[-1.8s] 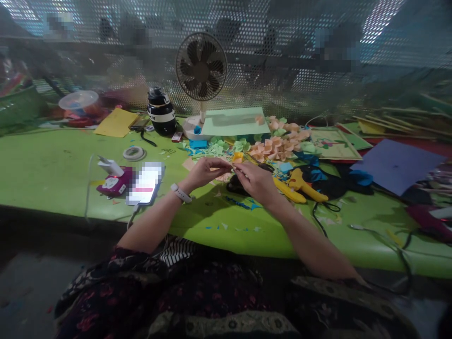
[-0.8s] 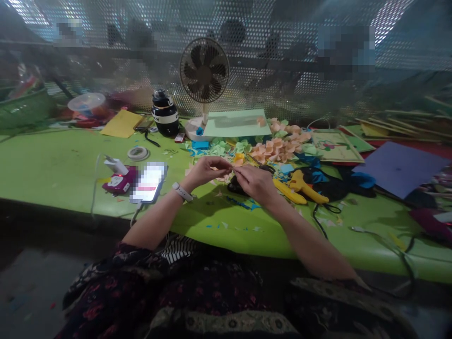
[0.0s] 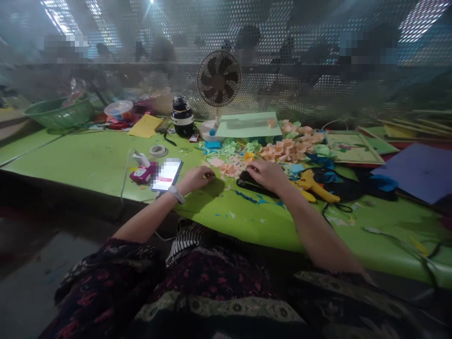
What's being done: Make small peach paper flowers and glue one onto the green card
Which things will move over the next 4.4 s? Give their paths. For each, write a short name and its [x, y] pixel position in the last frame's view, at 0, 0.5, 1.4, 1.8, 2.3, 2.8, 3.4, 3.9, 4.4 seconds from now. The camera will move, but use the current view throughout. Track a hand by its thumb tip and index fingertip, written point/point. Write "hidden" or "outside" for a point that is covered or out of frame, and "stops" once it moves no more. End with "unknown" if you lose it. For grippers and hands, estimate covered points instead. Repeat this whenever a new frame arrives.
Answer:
peach paper flower petal: hidden [216, 162] [227, 168] [226, 158] [219, 145] [221, 147] [220, 143] [223, 147] [220, 145]
left hand: [212, 178]/[214, 177] [211, 170]/[214, 169] [222, 167]/[225, 167] [223, 159]/[225, 160] [218, 149]/[215, 149] [217, 152]/[214, 152] [218, 151]/[215, 149] [216, 152]/[213, 150] [215, 151]/[212, 150]
right hand: [249, 168]/[247, 169] [250, 170]/[249, 169] [264, 162]/[262, 164] [270, 158]/[267, 160] [266, 160]/[262, 161] [265, 161]/[261, 164] [262, 160]/[258, 161] [283, 159]/[283, 161] [289, 162]/[287, 162]

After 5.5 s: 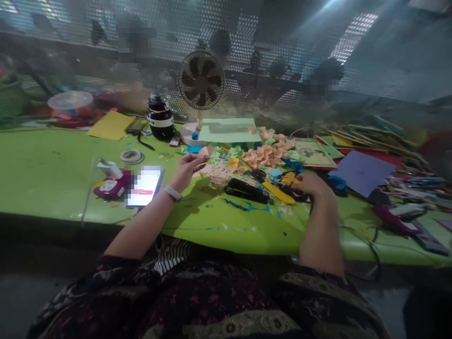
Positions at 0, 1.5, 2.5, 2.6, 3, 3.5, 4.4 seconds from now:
yellow hot glue gun: [291, 180] [229, 154] [253, 143] [266, 141] hidden [233, 160] [222, 162]
peach paper flower petal: [206, 153] [215, 152] [223, 169] [231, 180] [225, 168] [211, 157] [210, 158]
left hand: [206, 157]/[200, 160] [212, 156]/[209, 160] [222, 178]/[216, 171] [225, 183]/[220, 179] [217, 168]/[215, 173] [213, 158]/[209, 162] [214, 162]/[206, 166]
right hand: [292, 188]/[294, 187] [234, 166]/[235, 159] [242, 155]/[246, 157] [243, 154]/[247, 157] [240, 156]/[245, 158] [227, 171]/[230, 170] [223, 173]/[229, 177]

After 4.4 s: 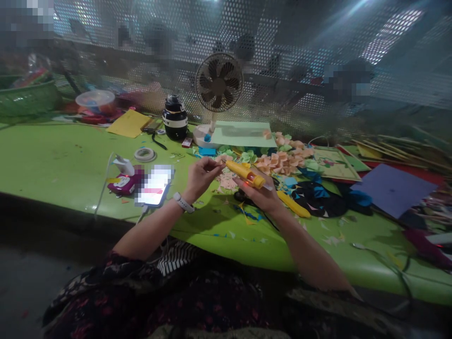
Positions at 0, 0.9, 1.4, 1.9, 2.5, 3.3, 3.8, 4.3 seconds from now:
yellow hot glue gun: [244, 174] [245, 174] [244, 174] [244, 174] [243, 175] [244, 175] [248, 175] [315, 157]
right hand: [235, 178]/[241, 182] [236, 179]/[243, 185] [235, 179]/[243, 185] [235, 179]/[240, 182] [235, 180]/[244, 186] [235, 180]/[244, 187] [237, 178]/[245, 184] [295, 164]/[305, 150]

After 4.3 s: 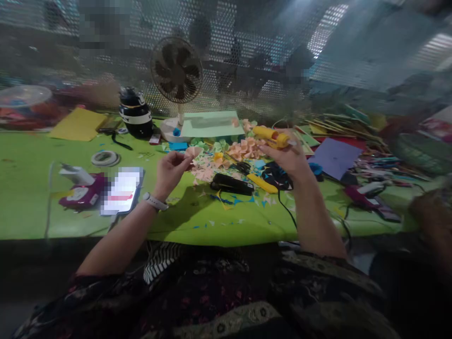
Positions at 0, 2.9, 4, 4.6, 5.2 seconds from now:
yellow hot glue gun: [271, 137] hidden [291, 183] stops
peach paper flower petal: [192, 153] [179, 141] [196, 157] [205, 164] [205, 162]
left hand: [196, 157]/[188, 161] [179, 144]/[175, 149] [197, 160]/[191, 163] [205, 172]/[200, 172] [203, 168]/[199, 167]
right hand: [258, 147]/[265, 133] [244, 138]/[248, 132] [203, 174]/[203, 175] [207, 176]/[208, 176] [207, 170]/[209, 170]

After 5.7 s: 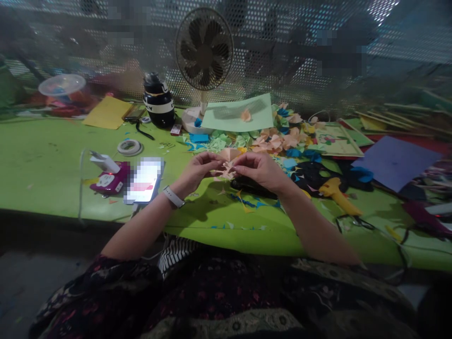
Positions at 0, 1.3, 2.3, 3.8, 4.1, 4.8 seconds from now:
left hand: [224, 163]/[220, 161] [226, 165]/[220, 160] [228, 167]/[224, 167] [228, 172]/[227, 172] [227, 172]/[228, 173] [228, 168]/[225, 167]

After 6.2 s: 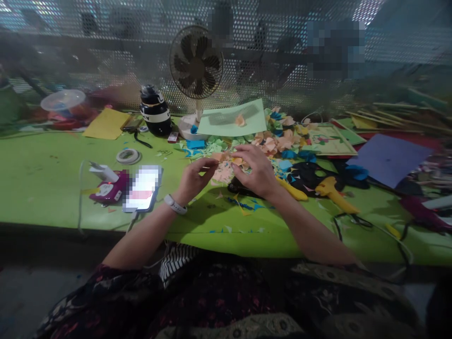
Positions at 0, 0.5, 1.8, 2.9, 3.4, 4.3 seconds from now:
right hand: [233, 164]/[229, 157] [237, 158]/[235, 153] [232, 165]/[229, 166] [232, 167]/[234, 170] [228, 168]/[231, 172] [227, 171]/[230, 175]

